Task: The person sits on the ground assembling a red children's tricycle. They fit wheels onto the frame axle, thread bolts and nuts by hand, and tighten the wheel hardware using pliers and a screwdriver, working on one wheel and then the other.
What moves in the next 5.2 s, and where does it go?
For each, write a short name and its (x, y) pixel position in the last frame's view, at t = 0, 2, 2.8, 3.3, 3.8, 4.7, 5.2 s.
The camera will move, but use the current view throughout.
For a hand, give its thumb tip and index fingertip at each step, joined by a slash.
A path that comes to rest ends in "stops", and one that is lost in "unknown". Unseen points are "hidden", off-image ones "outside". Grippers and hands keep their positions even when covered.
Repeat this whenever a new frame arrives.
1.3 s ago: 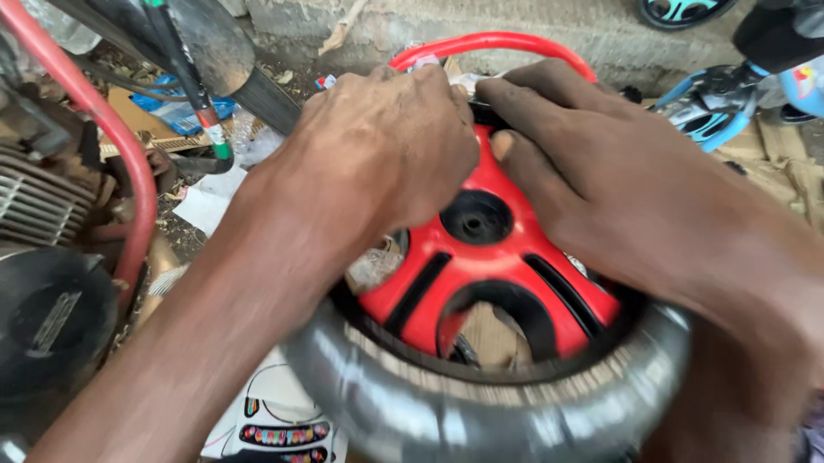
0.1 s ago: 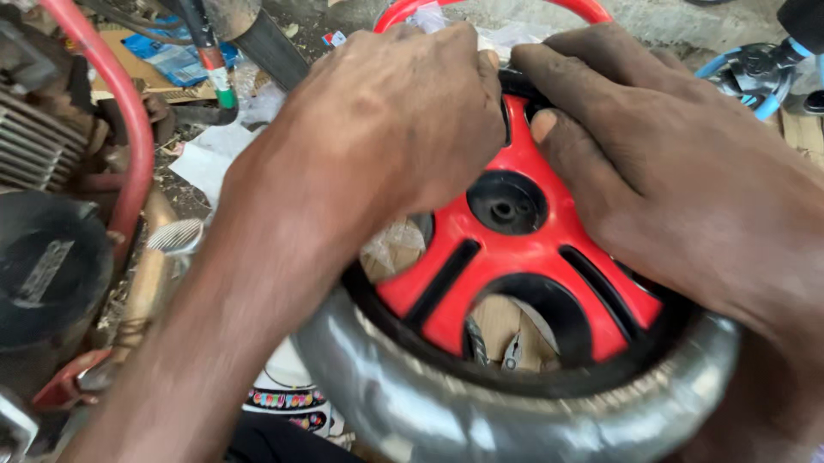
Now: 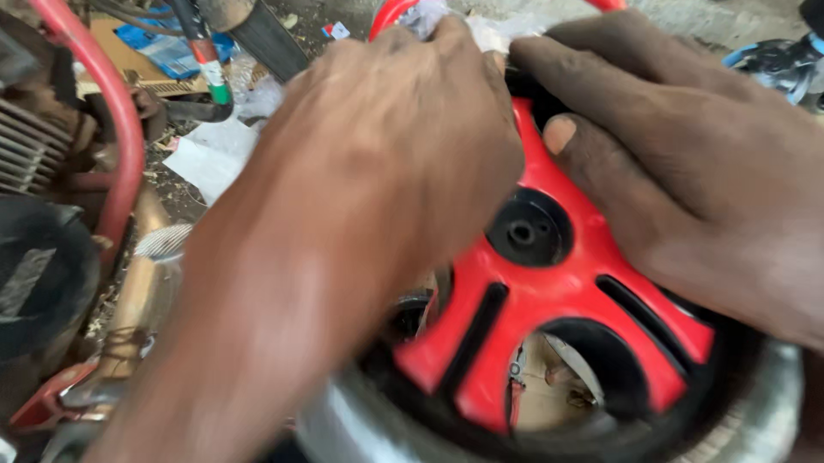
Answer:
red tricycle frame: (399, 13) hidden (466, 224) (455, 207) (452, 162) outside (405, 27)
black wheel with red hub: (523, 231) hidden hidden hidden hidden (516, 165) (491, 168)
black spoked wheel: hidden (408, 351) (462, 353) (442, 332) (434, 342) stops
right hand: (563, 129)/(526, 42) (477, 336)/(490, 339) (512, 331)/(525, 309) (490, 317)/(505, 297) (613, 276)/(606, 250) (518, 36)/(522, 43) (547, 23)/(547, 9)

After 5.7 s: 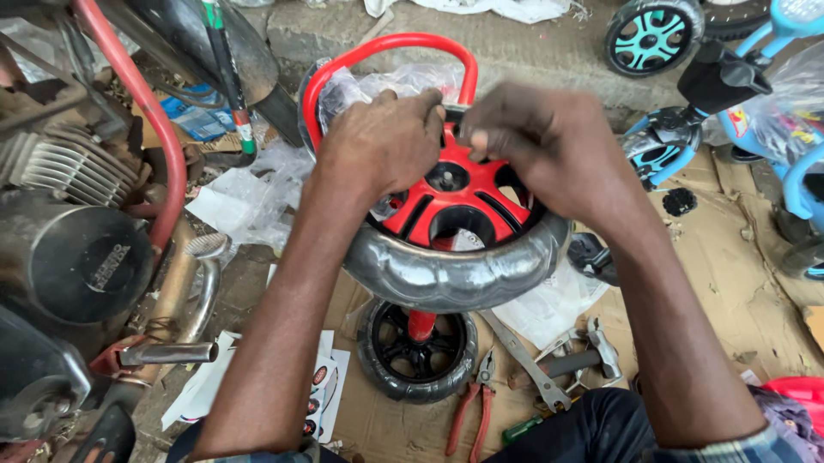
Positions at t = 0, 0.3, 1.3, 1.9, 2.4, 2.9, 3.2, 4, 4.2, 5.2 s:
red tricycle frame: (380, 96) (377, 97) (373, 97) (362, 101) (361, 102) (350, 106) (346, 103) (343, 107) (334, 108) (333, 110)
left hand: (438, 112)/(433, 92) (437, 110)/(432, 93) (434, 114)/(426, 100) (421, 127)/(406, 116) (418, 129)/(408, 115) (419, 129)/(410, 113) (421, 130)/(413, 112) (423, 133)/(407, 113) (416, 133)/(408, 113) (429, 136)/(407, 112)
right hand: (480, 139)/(476, 124) (480, 169)/(467, 153) (473, 169)/(449, 156) (473, 164)/(455, 145) (480, 163)/(465, 150) (482, 162)/(465, 155) (487, 162)/(461, 152) (477, 177)/(457, 165) (472, 182)/(470, 165) (469, 181)/(464, 168)

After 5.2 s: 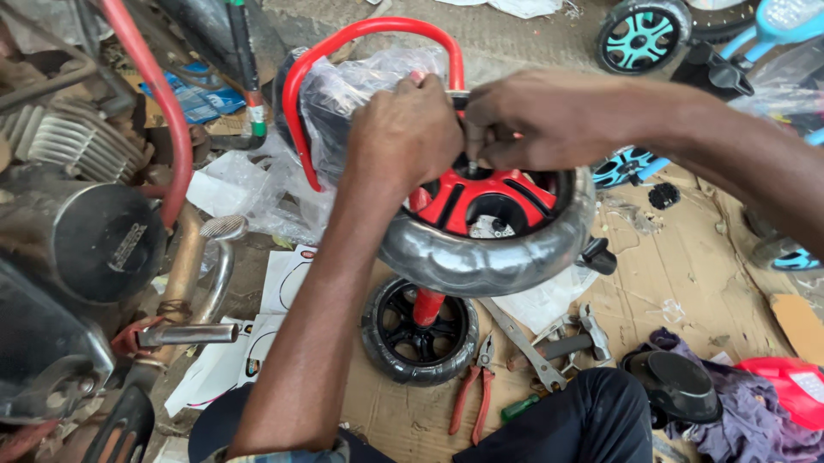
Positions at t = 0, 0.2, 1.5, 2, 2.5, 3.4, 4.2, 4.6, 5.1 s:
red tricycle frame: (354, 96) (348, 100) hidden (435, 314) (362, 93) (359, 94) (360, 97) (351, 103) (344, 105)
black wheel with red hub: (476, 177) (474, 176) hidden (456, 185) (466, 183) (469, 181) (475, 185) stops
red-handled pliers: (476, 383) (476, 383) (476, 383) (477, 385) (512, 347) (515, 344) (758, 99) (584, 98) (568, 89)
small metal pin: hidden hidden hidden hidden (467, 170) hidden (477, 169) stops
right hand: (491, 168)/(485, 156) (488, 163)/(474, 146) (601, 246)/(595, 236) (455, 400)/(480, 364) (506, 331)/(509, 325) (520, 321)/(510, 324) (795, 13)/(730, 15) (620, 13)/(622, 1) unknown

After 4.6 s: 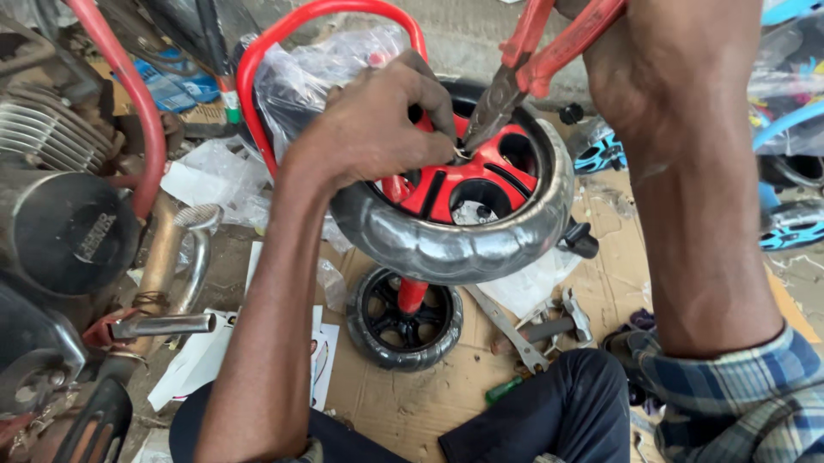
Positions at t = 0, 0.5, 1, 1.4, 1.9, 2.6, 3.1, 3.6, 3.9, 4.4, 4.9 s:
red-handled pliers: (530, 64) (525, 60) (521, 58) (499, 60) (493, 76) (500, 71) (520, 62) (515, 80) (535, 71) (545, 68) (512, 57)
left hand: (443, 160)/(442, 141) (445, 151)/(440, 140) (443, 158)/(438, 148) (449, 162)/(437, 142) (434, 147)/(423, 83) (436, 151)/(435, 94) (434, 155)/(436, 98) (438, 154)/(455, 112) (432, 156)/(454, 129) (435, 159)/(449, 133) (450, 165)/(444, 92)

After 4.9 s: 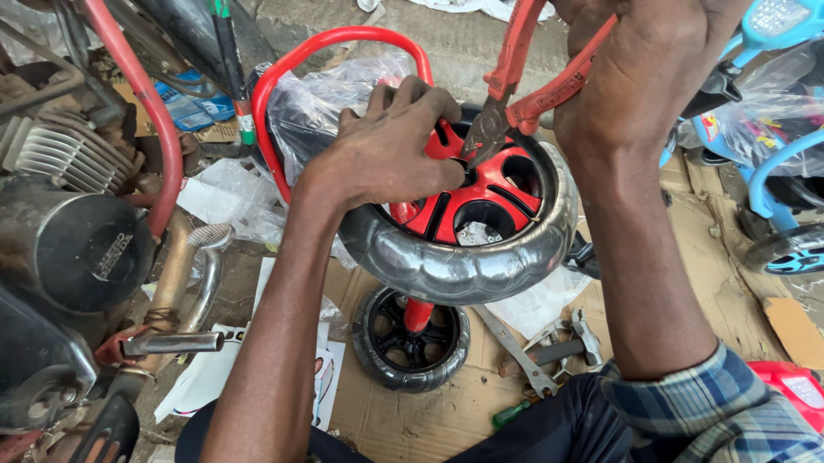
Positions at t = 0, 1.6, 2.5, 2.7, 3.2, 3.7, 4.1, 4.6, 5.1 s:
red-handled pliers: (518, 95) (487, 89) (490, 98) (493, 92) (496, 98) (492, 92) (464, 92) (469, 102) (479, 103)
left hand: (458, 187)/(452, 116) (435, 163)/(419, 100) (442, 168)/(444, 116) (440, 167)/(442, 116) (426, 172)/(438, 120) (438, 168)/(456, 118) (455, 166)/(453, 125) (446, 162)/(448, 124) (450, 158)/(451, 99)
right hand: outside/(634, 10) outside/(503, 9) outside/(534, 10) outside/(502, 15) outside/(533, 19) outside/(578, 31) (470, 18)/(464, 48) (485, 2)/(453, 24) (547, 4)/(500, 47)

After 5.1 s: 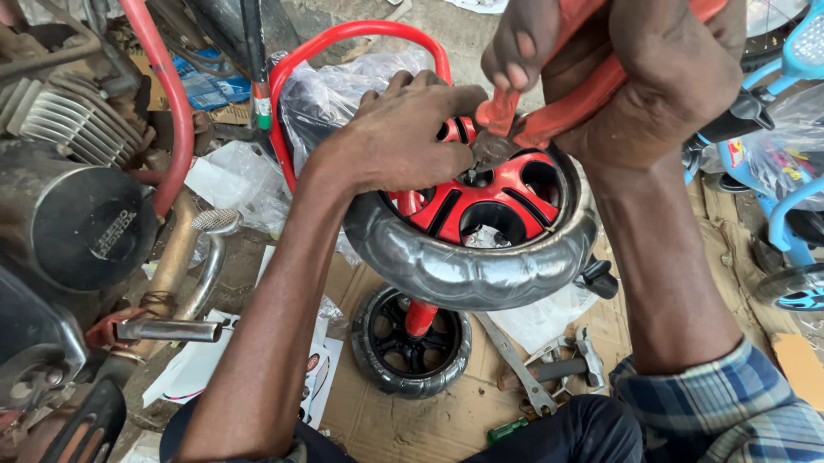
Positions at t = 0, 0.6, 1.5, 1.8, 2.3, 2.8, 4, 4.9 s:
red tricycle frame: (341, 103) (347, 101) (358, 95) (358, 96) (358, 94) (358, 87) (365, 93) (407, 174)
black wheel with red hub: (475, 185) (479, 187) (483, 189) (484, 189) (485, 187) (482, 191) (477, 173) (470, 106)
black spoked wheel: (411, 341) (411, 341) (411, 341) (411, 341) (411, 341) (411, 341) (411, 341) (429, 328)
red-handled pliers: (525, 109) (590, 77) (636, 116) (635, 115) (634, 110) (773, 256) (468, 388) (468, 388)
left hand: (477, 164)/(483, 102) (464, 175)/(482, 123) (462, 176)/(479, 165) (462, 176)/(474, 168) (462, 176)/(481, 167) (460, 176)/(472, 167) (460, 143)/(471, 132) (494, 151)/(452, 133)
right hand: (622, 6)/(555, 50) outside/(726, 2) (817, 10)/(754, 34) (814, 25)/(751, 37) (812, 29)/(747, 24) (781, 224)/(724, 197) (474, 324)/(505, 292) (449, 258)/(461, 228)

